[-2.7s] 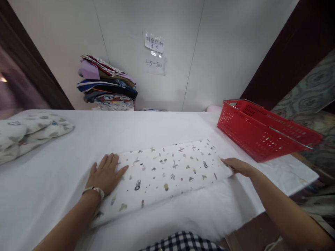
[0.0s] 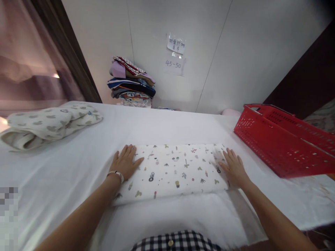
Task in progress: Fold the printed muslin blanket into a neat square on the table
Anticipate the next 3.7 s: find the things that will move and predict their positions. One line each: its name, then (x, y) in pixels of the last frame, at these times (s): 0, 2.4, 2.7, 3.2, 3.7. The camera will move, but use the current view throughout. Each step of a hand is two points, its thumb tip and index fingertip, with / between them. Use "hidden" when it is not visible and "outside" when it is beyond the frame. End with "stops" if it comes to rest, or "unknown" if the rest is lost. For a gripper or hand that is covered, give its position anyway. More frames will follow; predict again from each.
white printed muslin blanket: (175, 171) (184, 171) (153, 181) (146, 174) (151, 166)
left hand: (141, 158)/(136, 148) (138, 179)/(142, 169) (122, 175)/(134, 168) (114, 176)/(128, 176) (116, 178)/(121, 168)
right hand: (222, 164)/(223, 153) (225, 151)/(219, 148) (156, 156)/(154, 147) (123, 195)/(118, 188) (134, 200)/(130, 184)

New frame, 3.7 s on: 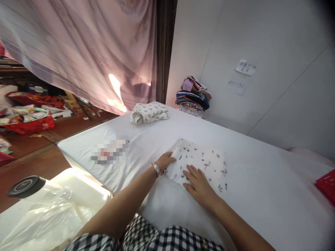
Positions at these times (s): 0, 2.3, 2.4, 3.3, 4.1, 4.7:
white printed muslin blanket: (203, 165) (230, 185) (224, 183) (213, 181) (252, 122) (220, 170)
left hand: (177, 161)/(179, 155) (175, 159)/(170, 153) (177, 153)/(172, 148) (185, 146)/(186, 146) (193, 98)/(193, 95) (170, 160)/(173, 161)

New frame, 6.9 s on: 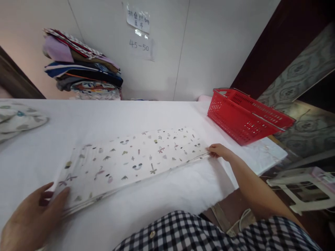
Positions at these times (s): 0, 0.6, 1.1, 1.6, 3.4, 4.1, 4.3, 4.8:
white printed muslin blanket: (141, 158) (140, 160) (144, 158) (143, 157) (151, 161) (145, 165) (142, 165) (133, 166)
right hand: (205, 149)/(209, 152) (207, 154)/(212, 157) (206, 156)/(210, 158) (208, 151)/(211, 153) (184, 163)/(181, 158) (59, 213)/(56, 200) (62, 209)/(57, 203) (56, 221)/(49, 216)

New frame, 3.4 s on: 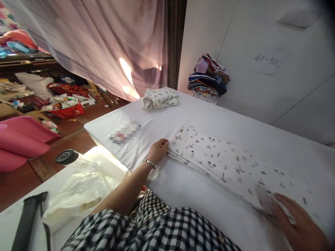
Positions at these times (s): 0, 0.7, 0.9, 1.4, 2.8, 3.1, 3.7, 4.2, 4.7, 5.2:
white printed muslin blanket: (230, 167) (228, 166) (227, 164) (222, 160) (225, 162) (226, 162) (230, 165) (234, 166) (230, 164) (230, 163)
left hand: (168, 143)/(168, 142) (169, 152)/(168, 151) (169, 151)/(168, 150) (168, 146)/(167, 148) (167, 153)/(166, 155) (165, 152)/(166, 154) (170, 151)/(169, 152) (171, 150)/(169, 148) (165, 145)/(165, 142) (165, 144)/(165, 141)
right hand: (266, 204)/(263, 194) (172, 150)/(173, 143) (173, 149)/(172, 145) (172, 152)/(170, 148) (173, 152)/(171, 152) (173, 154)/(171, 153) (189, 166)/(183, 159) (211, 180)/(208, 167) (198, 176)/(196, 159) (185, 169)/(184, 152)

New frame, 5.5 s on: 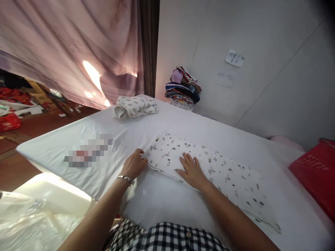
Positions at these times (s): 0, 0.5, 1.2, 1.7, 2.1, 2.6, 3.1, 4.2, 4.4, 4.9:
white printed muslin blanket: (207, 167) (196, 165) (199, 166) (210, 172) (209, 168) (183, 158) (179, 155) (175, 159) (176, 158) (179, 155)
left hand: (143, 158)/(143, 153) (143, 156)/(142, 152) (146, 154)/(143, 151) (189, 179)/(190, 165) (203, 173)/(204, 166) (154, 141)/(168, 144) (150, 139)/(159, 142) (147, 154)/(145, 150) (148, 153)/(145, 151) (164, 157)/(162, 147)
right hand: (179, 170)/(180, 157) (202, 161)/(203, 153) (263, 191)/(261, 194) (271, 190)/(261, 187) (256, 163)/(252, 151) (162, 148)/(169, 138) (155, 146)/(163, 138) (185, 170)/(186, 159) (186, 170)/(186, 159) (177, 183)/(176, 167)

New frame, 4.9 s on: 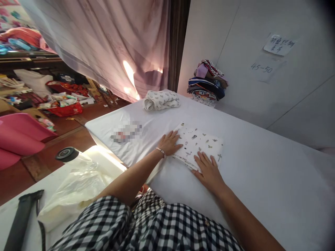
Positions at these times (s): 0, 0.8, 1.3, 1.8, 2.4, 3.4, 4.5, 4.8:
white printed muslin blanket: (198, 146) (194, 151) (211, 148) (212, 145) (212, 143) (212, 146) stops
left hand: (183, 146)/(182, 137) (177, 134)/(172, 137) (195, 134)/(189, 135) (212, 159)/(214, 154) (223, 169)/(226, 161) (227, 183)/(225, 178) (238, 189)/(232, 184) (237, 191)/(231, 184)
right hand: (193, 171)/(194, 157) (218, 148)/(229, 143) (238, 152)/(241, 149) (243, 173)/(239, 169) (240, 177)/(235, 170) (241, 181)/(238, 178) (253, 166)/(248, 163) (244, 141)/(243, 139)

